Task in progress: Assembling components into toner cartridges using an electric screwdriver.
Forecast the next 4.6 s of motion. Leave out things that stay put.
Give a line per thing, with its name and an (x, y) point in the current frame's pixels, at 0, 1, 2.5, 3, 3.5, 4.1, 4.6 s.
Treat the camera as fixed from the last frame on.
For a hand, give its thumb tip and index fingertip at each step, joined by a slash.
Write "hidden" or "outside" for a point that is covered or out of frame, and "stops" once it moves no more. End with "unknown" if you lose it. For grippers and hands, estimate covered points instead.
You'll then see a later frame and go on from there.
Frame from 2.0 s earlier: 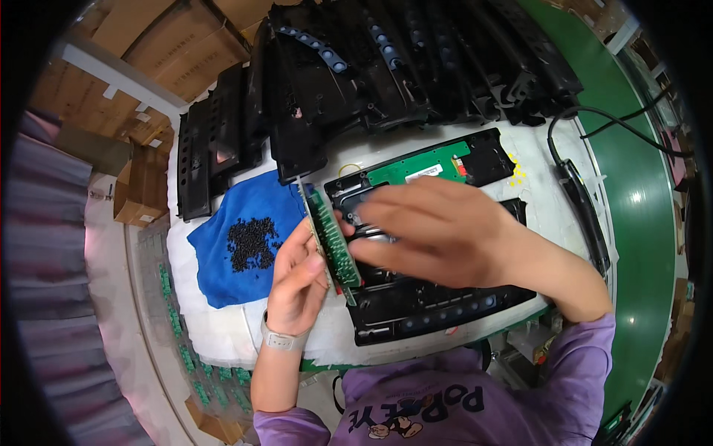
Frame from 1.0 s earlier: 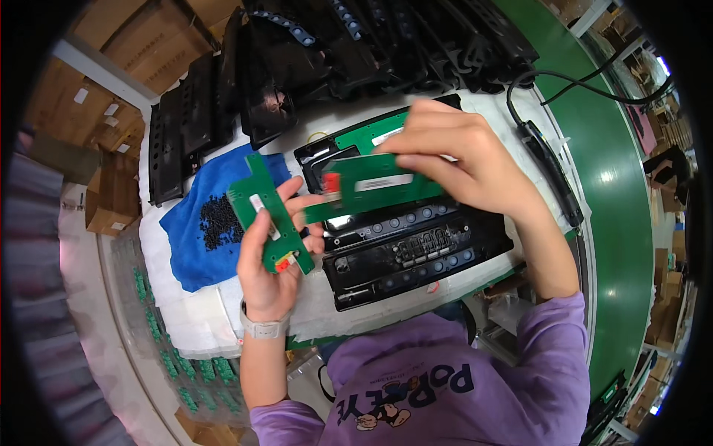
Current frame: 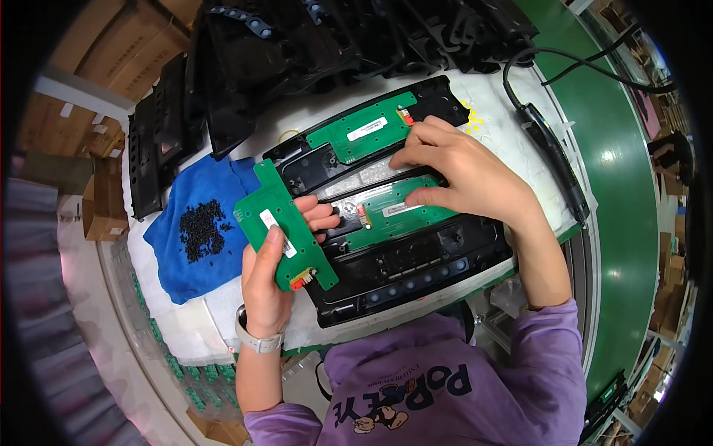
green circuit board: (278, 234) (431, 276) (420, 275) stops
black electric screwdriver: (554, 159) (554, 159) (554, 159) (554, 159) (553, 155) (638, 175) (579, 42)
black plastic housing with circuit board: (363, 133) (363, 133) (362, 147) (360, 173) (353, 178) stops
left hand: (272, 223)/(309, 198) (390, 333)/(371, 299) (229, 267)/(220, 258) (201, 215)/(198, 215) (159, 220)/(167, 214) (261, 183)/(285, 174) (304, 178)/(337, 179)
right hand: (419, 198)/(403, 162) (454, 255)/(440, 246) (390, 151)/(378, 104) (409, 164)/(394, 131) (547, 161)/(559, 136) (685, 209)/(610, 60) unknown

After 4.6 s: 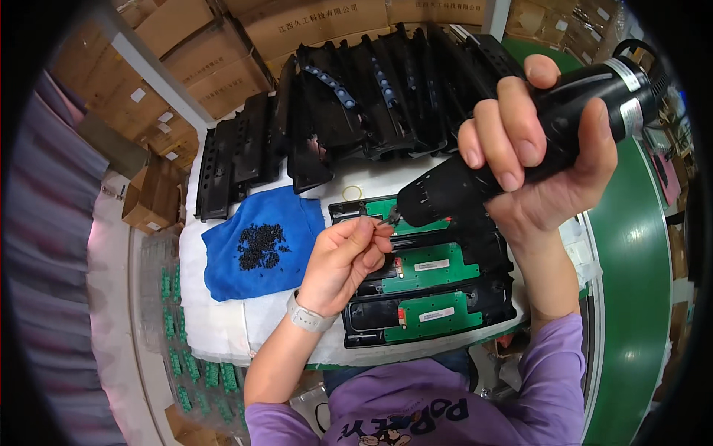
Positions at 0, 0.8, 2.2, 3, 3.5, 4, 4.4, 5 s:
black electric screwdriver: (524, 145) (506, 171) (406, 119) (483, 125) (471, 136) (432, 125) (427, 124) (419, 131)
left hand: (365, 221)/(387, 227) (366, 233)/(380, 237) (357, 223)/(360, 214) (360, 228)/(365, 217) (366, 240)/(371, 227) (331, 219)/(343, 212) (347, 221)/(357, 222) (358, 222)/(366, 235)
right hand: (608, 110)/(530, 50) (571, 146)/(492, 109) (369, 127)/(384, 137) (521, 76)/(462, 70) (493, 77)/(453, 80) (392, 133)/(391, 125) (390, 130)/(394, 130) (376, 154)/(387, 148)

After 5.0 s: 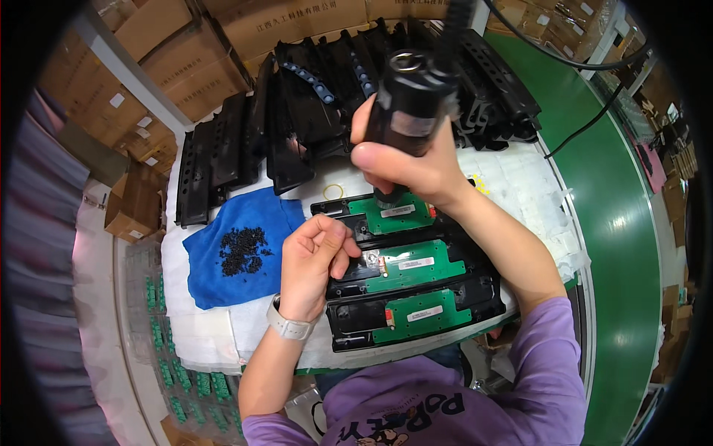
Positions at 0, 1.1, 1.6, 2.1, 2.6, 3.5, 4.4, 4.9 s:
black electric screwdriver: (403, 126) (433, 127) (392, 148) (463, 124) (473, 129) (435, 103) (459, 111) (486, 143)
left hand: (339, 223)/(348, 235) (305, 213)/(323, 209) (318, 215)/(335, 217) (337, 221)/(342, 223) (357, 235)/(356, 232) (317, 216)/(329, 210) (341, 231)/(350, 223) (347, 227)/(360, 223)
right hand: (356, 151)/(367, 145) (388, 134)/(377, 127) (341, 185)/(354, 176) (458, 98)/(406, 96) (502, 79)/(436, 76) (394, 106)/(400, 115) (431, 99)/(405, 96) (507, 116)/(438, 105)

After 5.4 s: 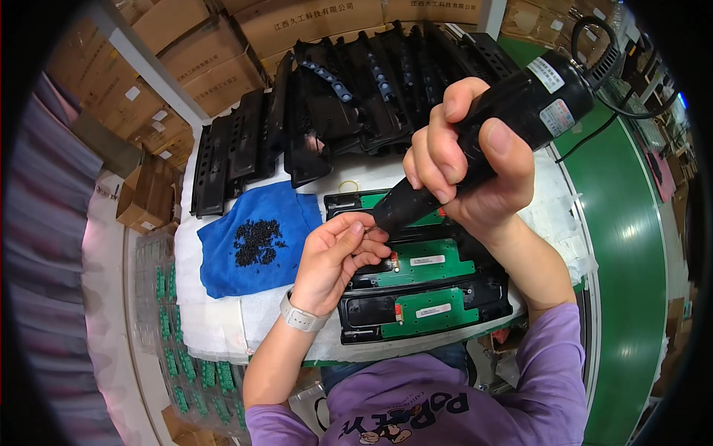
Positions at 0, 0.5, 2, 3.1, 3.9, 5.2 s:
black electric screwdriver: (486, 142) (478, 141) (474, 154) (467, 115) (467, 128) (480, 171)
left hand: (359, 222)/(374, 219) (320, 218)/(323, 223) (381, 263)/(375, 249) (306, 211)/(313, 207) (351, 223)/(353, 219) (388, 248)/(392, 248)
right hand: (503, 122)/(444, 111) (528, 109)/(476, 86) (499, 101)/(456, 103) (436, 108)/(433, 106) (432, 136)/(425, 120) (548, 119)/(493, 104)

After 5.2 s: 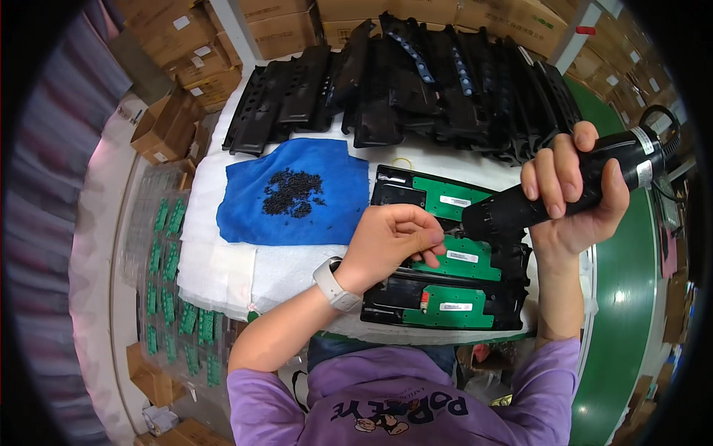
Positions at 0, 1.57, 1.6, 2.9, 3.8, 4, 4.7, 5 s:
black electric screwdriver: (560, 185) (536, 147) (533, 149) (600, 192) (555, 145) (550, 144) (554, 158) (580, 178)
left hand: (437, 233)/(439, 234) (274, 194)/(262, 192) (274, 193)/(262, 193) (434, 218)/(434, 220) (376, 182)/(373, 183) (376, 183)/(374, 185) (376, 183)/(378, 186) (425, 214)/(428, 220)
right hand: (620, 164)/(588, 136) (507, 143)/(503, 138) (503, 146)/(501, 142) (633, 186)/(609, 147) (537, 133)/(523, 128) (531, 133)/(520, 128) (528, 162)/(516, 150) (613, 157)/(589, 137)

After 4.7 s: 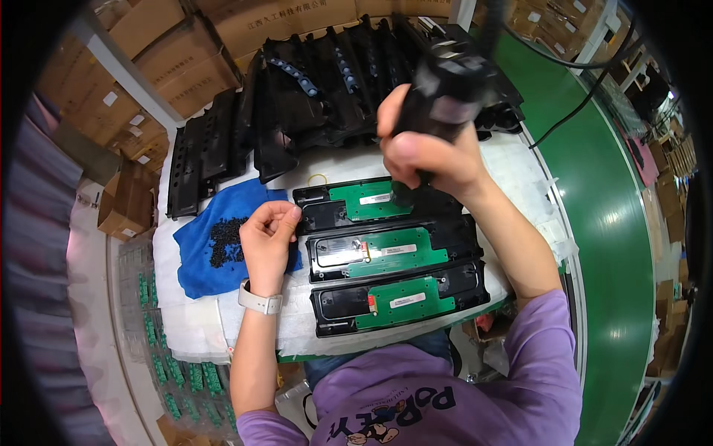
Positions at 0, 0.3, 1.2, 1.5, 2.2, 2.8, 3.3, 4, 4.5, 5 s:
black electric screwdriver: (432, 125) (463, 135) (397, 110) (340, 111) (310, 116) (436, 138) (425, 152) (419, 154) (398, 163) (398, 173)
left hand: (295, 208)/(299, 210) (341, 224)/(348, 228) (288, 208)/(307, 210) (258, 213)/(269, 203) (279, 218)/(281, 216) (313, 230)/(311, 221) (328, 242)/(323, 231) (342, 244)/(340, 238) (353, 252)/(352, 245) (347, 244)/(349, 237)
right hand: (396, 144)/(391, 134) (500, 93)/(457, 85) (387, 71)/(363, 78) (305, 113)/(311, 113) (276, 128)/(292, 132) (505, 92)/(434, 66) (499, 116)/(422, 99) (377, 180)/(370, 165) (344, 208)/(351, 183) (341, 224)/(342, 186)

